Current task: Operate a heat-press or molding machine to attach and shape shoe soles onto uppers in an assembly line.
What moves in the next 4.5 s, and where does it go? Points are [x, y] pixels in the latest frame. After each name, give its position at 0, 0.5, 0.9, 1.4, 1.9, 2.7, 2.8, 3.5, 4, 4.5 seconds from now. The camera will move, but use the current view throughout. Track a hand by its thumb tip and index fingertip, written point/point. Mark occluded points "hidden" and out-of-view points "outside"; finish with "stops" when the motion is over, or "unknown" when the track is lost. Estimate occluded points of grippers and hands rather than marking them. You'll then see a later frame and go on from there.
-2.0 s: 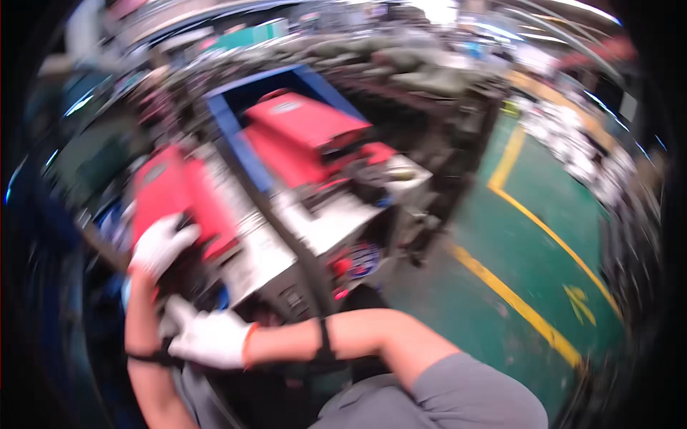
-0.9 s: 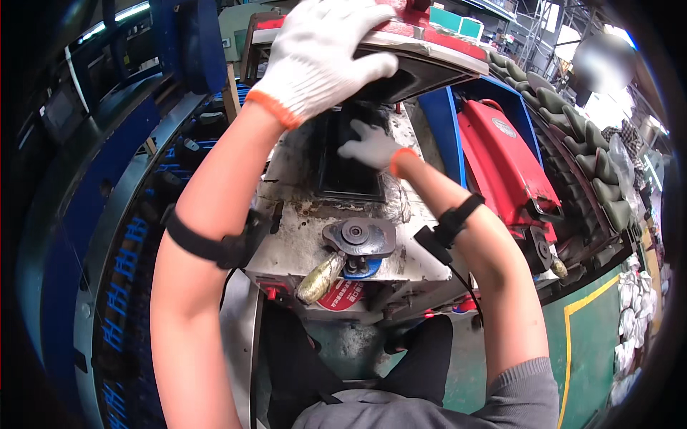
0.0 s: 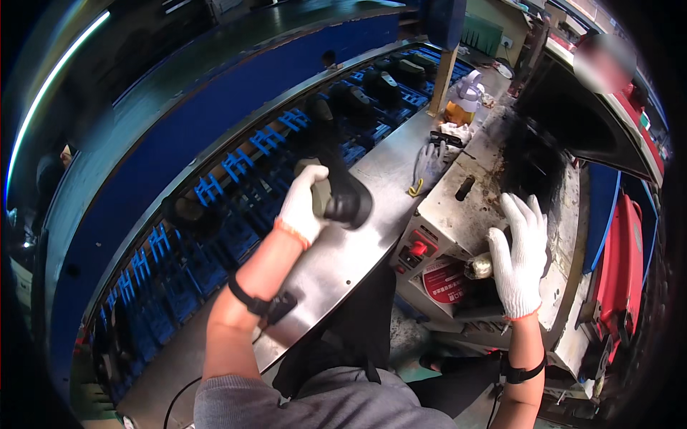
red press lid: [596, 113] [596, 113] [596, 113] [596, 113] [596, 113] [596, 113] [598, 117] [545, 161] [536, 166] [543, 165]
cam lock lever with taped handle: [483, 266] [483, 266] [483, 266] [483, 266] [483, 266] [483, 266] [483, 266] [483, 266] [493, 270] [520, 273]
cam lock lever with taped handle: [612, 364] [612, 364] [612, 364] [612, 364] [612, 364] [612, 364] [612, 364] [612, 364] [612, 364] [608, 379]
black shoe on green last: [335, 177] [285, 132] [300, 134] stops
black shoe on green last: [193, 214] [193, 214] [190, 220] [206, 231] [466, 198] [540, 168] [545, 170] [540, 207] hidden hidden
left hand: [321, 169]/[329, 167] [295, 131]/[272, 131] [212, 179]/[175, 186] [190, 227]/[203, 217] [357, 191]/[402, 170] [565, 88]/[566, 43] [597, 60]/[588, 24] [602, 161]/[583, 141] [547, 219]/[537, 204] [559, 224]/[573, 201]
right hand: [494, 235]/[505, 201] [494, 238]/[497, 208] [506, 235]/[511, 203] [488, 238]/[501, 203] [466, 224]/[466, 179] [518, 154]/[537, 157] [521, 160]/[541, 164] [527, 290]/[518, 283] [506, 267]/[485, 258] [604, 342]/[606, 334]

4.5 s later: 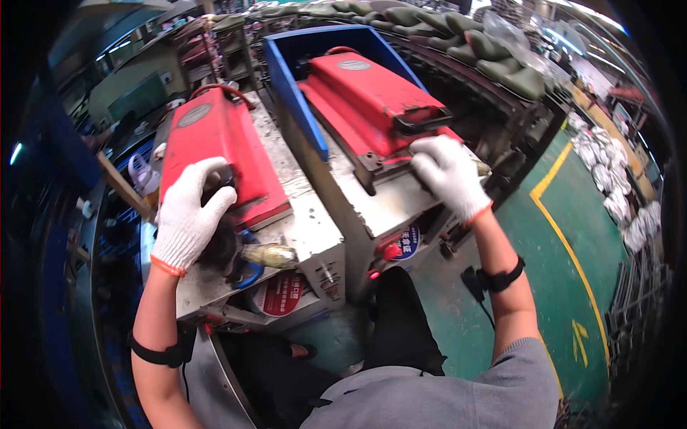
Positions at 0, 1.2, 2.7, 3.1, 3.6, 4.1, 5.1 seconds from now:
red press lid: [370, 102] [405, 23] [370, 33] stops
cam lock lever with taped handle: [470, 167] [452, 191] stops
black shoe on green last: hidden [378, 112] [134, 359] [128, 360] [129, 360] [129, 360] hidden
black shoe on green last: hidden hidden outside outside outside outside [383, 109]
left hand: [226, 195]/[220, 163] outside [125, 354]/[129, 352] [129, 357]/[120, 370] outside outside [299, 21]/[266, 16]
right hand: [420, 159]/[416, 151] [372, 130]/[383, 97] [252, 246]/[223, 226] [245, 248]/[217, 232] [248, 242]/[222, 226] [238, 259]/[213, 243] [390, 100]/[387, 80]

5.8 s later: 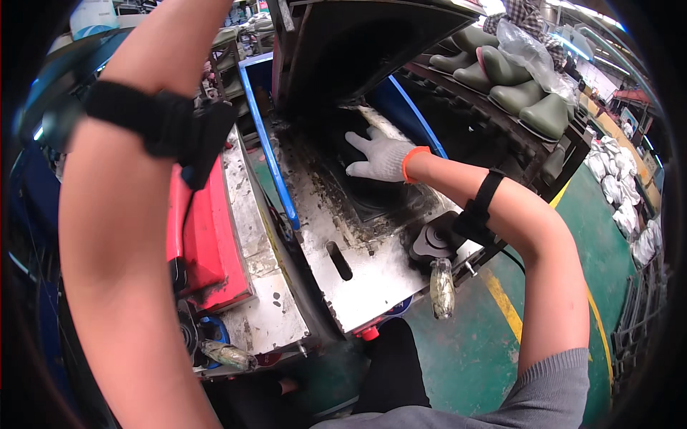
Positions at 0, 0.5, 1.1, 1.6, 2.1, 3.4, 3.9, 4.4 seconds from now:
red press lid: [360, 45] [387, 59] [391, 83] [372, 130] [363, 136] [341, 166] stops
cam lock lever with taped handle: [440, 271] [440, 271] [440, 271] [440, 249] [452, 243] [449, 257] stops
black shoe on green last: [360, 156] [370, 161] [373, 165] hidden hidden hidden hidden hidden
left hand: outside [393, 24]/outside [393, 73]/[401, 18] [389, 192]/[419, 149] [377, 213]/[414, 182] [201, 279]/[192, 284] stops
right hand: [352, 172]/[353, 133] [370, 187]/[357, 141] [379, 189]/[374, 146] [413, 313]/[401, 300] [471, 264]/[467, 255] [214, 348]/[198, 310] [218, 346]/[203, 310] [224, 339]/[213, 296]

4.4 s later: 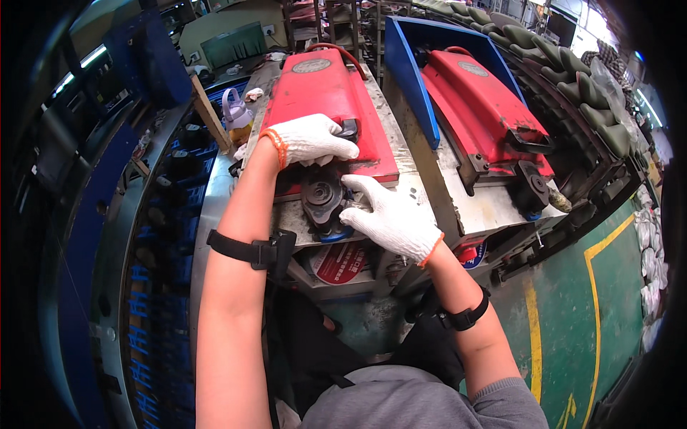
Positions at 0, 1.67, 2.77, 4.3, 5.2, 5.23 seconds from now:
red press lid: [325, 105] [325, 105] [326, 106] [302, 33] stops
cam lock lever with taped handle: [331, 202] [335, 203] [318, 212] [302, 231] stops
black shoe on green last: hidden hidden hidden [330, 128] [147, 277] [148, 278]
left hand: [357, 154]/[338, 157] [359, 155]/[335, 157] [361, 153]/[335, 156] [239, 166]/[241, 148] [150, 271]/[141, 275] [149, 271]/[137, 275]
right hand: [349, 217]/[350, 177] [353, 208]/[339, 200] [296, 236]/[297, 219] [348, 83]/[326, 104] [394, 119]/[380, 98] [390, 119]/[377, 100]

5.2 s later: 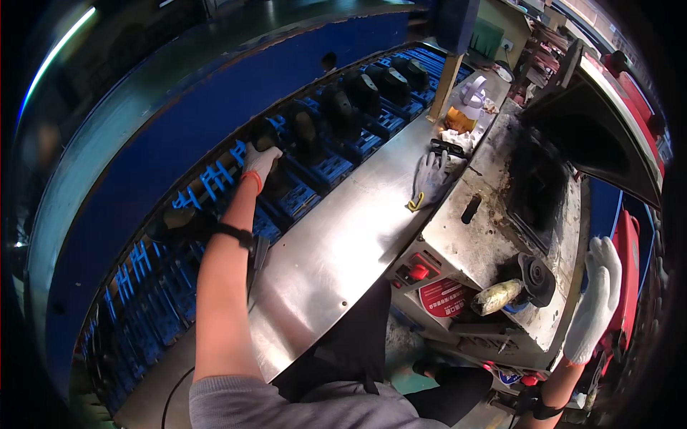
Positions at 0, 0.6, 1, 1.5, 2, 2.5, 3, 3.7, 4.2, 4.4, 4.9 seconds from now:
red press lid: [601, 123] [601, 123] [601, 123] [601, 123] [601, 123] [608, 132] [600, 145] [556, 186] [568, 197] [577, 204] [577, 204]
cam lock lever with taped handle: [511, 290] [511, 290] [511, 290] [511, 290] [511, 290] [511, 290] [511, 290] [506, 283] [526, 292] stops
black shoe on green last: [185, 223] [165, 228] [175, 229] [355, 229] [547, 220] [540, 179] [546, 189] hidden hidden hidden hidden
left hand: [274, 149]/[255, 140] [184, 196]/[154, 226] [175, 213]/[165, 233] [292, 225]/[352, 179] [583, 177]/[529, 76] unknown
right hand: [606, 269]/[605, 241] [578, 257]/[575, 232] [579, 267]/[577, 242] [494, 274]/[486, 211] [577, 206]/[565, 184] [519, 170]/[542, 165] [542, 198]/[557, 188] [496, 286]/[478, 261] [545, 327]/[532, 309] [593, 353]/[598, 342] [595, 372]/[594, 369]

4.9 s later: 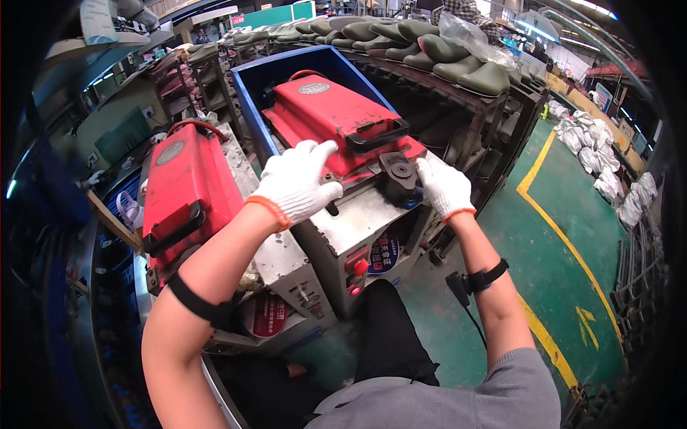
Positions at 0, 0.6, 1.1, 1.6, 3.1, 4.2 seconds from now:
red press lid: [335, 120] [346, 106] [352, 38] [348, 46] [348, 46] hidden
cam lock lever with taped handle: [416, 177] [412, 189] [413, 204] [413, 204] hidden hidden
black shoe on green last: hidden hidden [336, 130] [372, 147] [136, 404] [133, 405]
left hand: [334, 188]/[328, 147] [349, 181]/[361, 132] [323, 26]/outside [326, 79]/[316, 18] [133, 396]/[131, 403] [168, 379]/[165, 379]
right hand: [419, 165]/[421, 162] [405, 199]/[407, 180] [329, 156]/[339, 118] [376, 123]/[359, 128] [228, 271]/[205, 251] [216, 271]/[197, 244]

